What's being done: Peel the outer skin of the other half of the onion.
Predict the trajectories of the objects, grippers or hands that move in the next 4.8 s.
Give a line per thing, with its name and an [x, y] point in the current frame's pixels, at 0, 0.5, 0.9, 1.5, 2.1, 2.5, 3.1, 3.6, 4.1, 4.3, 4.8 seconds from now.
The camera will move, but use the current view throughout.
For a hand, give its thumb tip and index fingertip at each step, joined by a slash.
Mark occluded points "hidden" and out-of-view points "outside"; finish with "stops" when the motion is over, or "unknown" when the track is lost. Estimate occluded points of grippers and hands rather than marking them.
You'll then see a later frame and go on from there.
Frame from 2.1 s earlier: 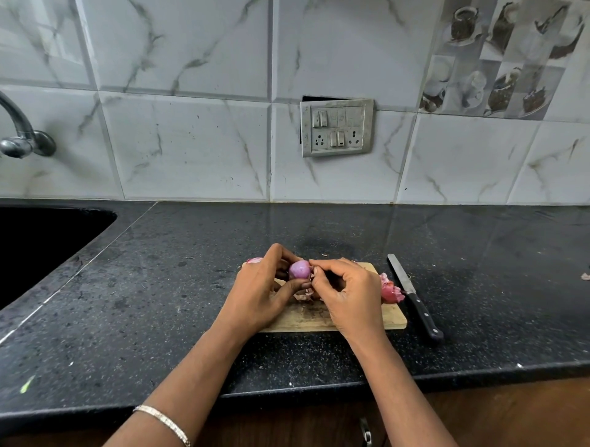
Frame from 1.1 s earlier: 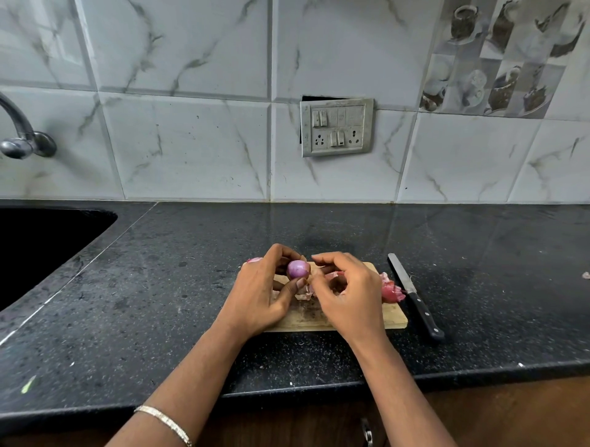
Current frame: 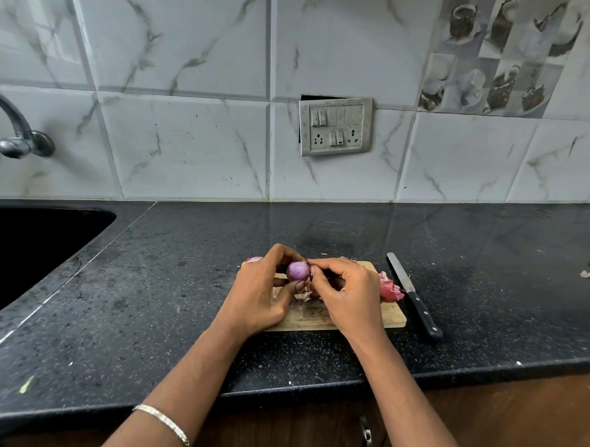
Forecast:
right hand: [315, 269]/[308, 260] [308, 270]/[308, 260] [314, 272]/[307, 263] [315, 276]/[309, 270] [319, 272]/[321, 273] [327, 269]/[328, 269] [321, 266]/[324, 262] [324, 263]/[326, 270] [314, 269]/[314, 256] [317, 266]/[311, 254] [321, 271]/[312, 257]

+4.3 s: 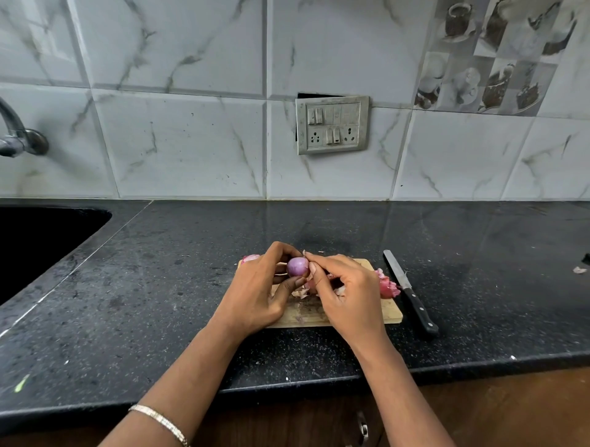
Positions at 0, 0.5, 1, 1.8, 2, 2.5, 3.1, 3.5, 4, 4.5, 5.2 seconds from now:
right hand: [314, 263]/[308, 251] [317, 268]/[309, 254] [314, 268]/[306, 255] [312, 271]/[307, 267] [316, 268]/[316, 267] [312, 270]/[308, 263] [316, 266]/[320, 268] [315, 268]/[315, 256] [312, 269]/[308, 262] [321, 263]/[321, 263] [313, 262]/[315, 253]

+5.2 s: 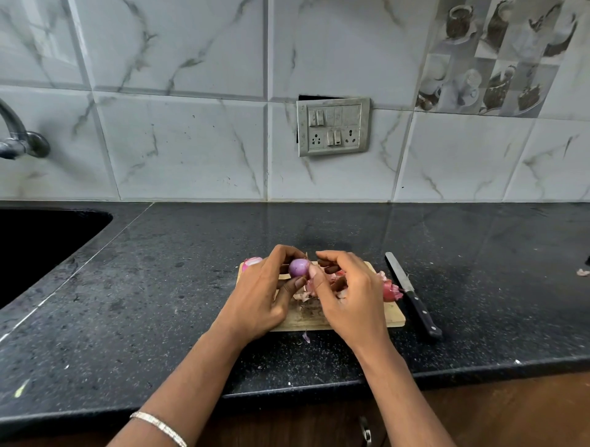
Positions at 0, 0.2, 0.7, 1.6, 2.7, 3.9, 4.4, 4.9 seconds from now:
left hand: [301, 274]/[301, 257] [302, 274]/[302, 257] [303, 278]/[304, 259] [304, 281]/[305, 263] [307, 280]/[298, 257] [300, 268]/[303, 266] [292, 262]/[299, 261] [294, 271]/[306, 254]
right hand: [315, 265]/[317, 255] [313, 268]/[313, 263] [340, 263]/[334, 260] [318, 270]/[315, 268] [323, 267]/[324, 272] [310, 271]/[302, 264] [299, 284]/[302, 255] [307, 273]/[310, 254]

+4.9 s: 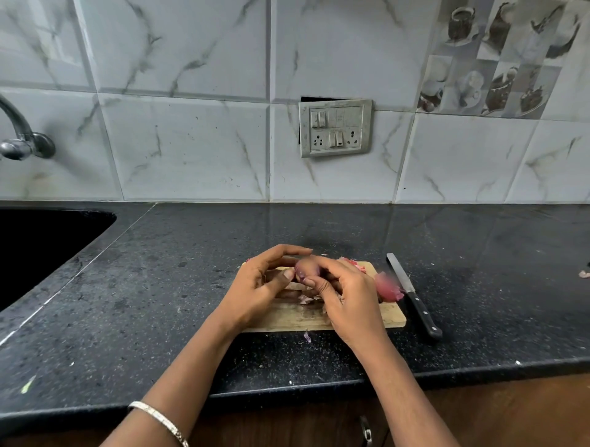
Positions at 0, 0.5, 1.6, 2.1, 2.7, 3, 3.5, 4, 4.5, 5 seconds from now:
purple onion half: [307, 270] [306, 270] [302, 279] [301, 276] [303, 280] [304, 280] [299, 275] stops
left hand: [295, 271]/[308, 254] [303, 280]/[306, 256] [307, 287]/[305, 270] [306, 285]/[304, 270] [308, 290]/[304, 272] [306, 294]/[302, 274] [294, 288]/[304, 264] [303, 287]/[309, 263] stops
right hand: [308, 273]/[311, 255] [331, 268]/[316, 254] [319, 276]/[313, 271] [315, 275]/[311, 269] [316, 276]/[318, 276] [324, 273]/[325, 273] [319, 275]/[327, 279] [309, 278]/[307, 273] [308, 285]/[307, 284] [314, 280]/[311, 279]

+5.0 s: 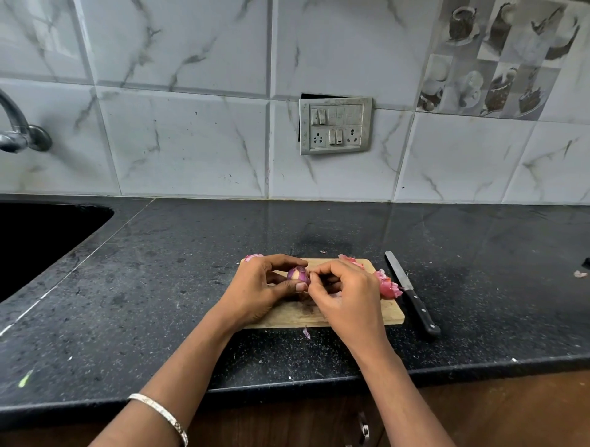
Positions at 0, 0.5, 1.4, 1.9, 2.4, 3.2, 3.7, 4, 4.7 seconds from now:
right hand: [314, 277]/[311, 276] [312, 279]/[309, 278] [310, 278]/[306, 272] [309, 278]/[306, 273] [313, 281]/[313, 279] [330, 272]/[332, 274] [314, 280]/[312, 279] [321, 273]/[326, 273] [306, 281]/[311, 272]

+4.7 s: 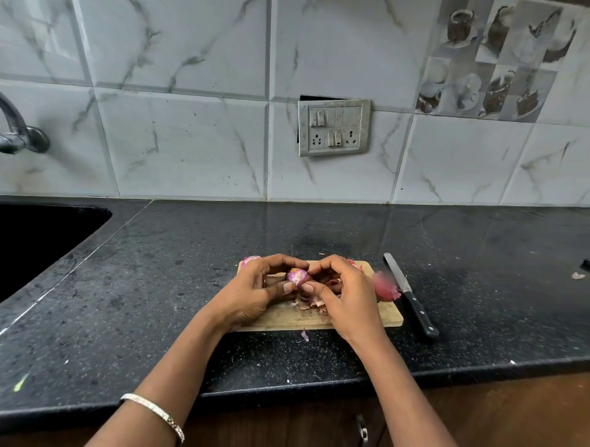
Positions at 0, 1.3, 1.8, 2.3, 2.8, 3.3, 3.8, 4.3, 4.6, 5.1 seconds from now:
left hand: [298, 284]/[305, 266] [299, 275]/[305, 265] [295, 274]/[300, 269] [297, 274]/[295, 268] [305, 290]/[304, 263] [304, 286]/[313, 263] [296, 271]/[304, 269] [295, 266]/[302, 270] [298, 270]/[306, 272] [294, 266]/[303, 276]
right hand: [304, 283]/[310, 274] [308, 279]/[313, 281] [310, 280]/[311, 273] [322, 285]/[316, 281] [307, 276]/[301, 268] [305, 279]/[309, 278] [300, 296]/[305, 293] [319, 285]/[316, 275] [301, 284]/[304, 280] [322, 281]/[321, 281]

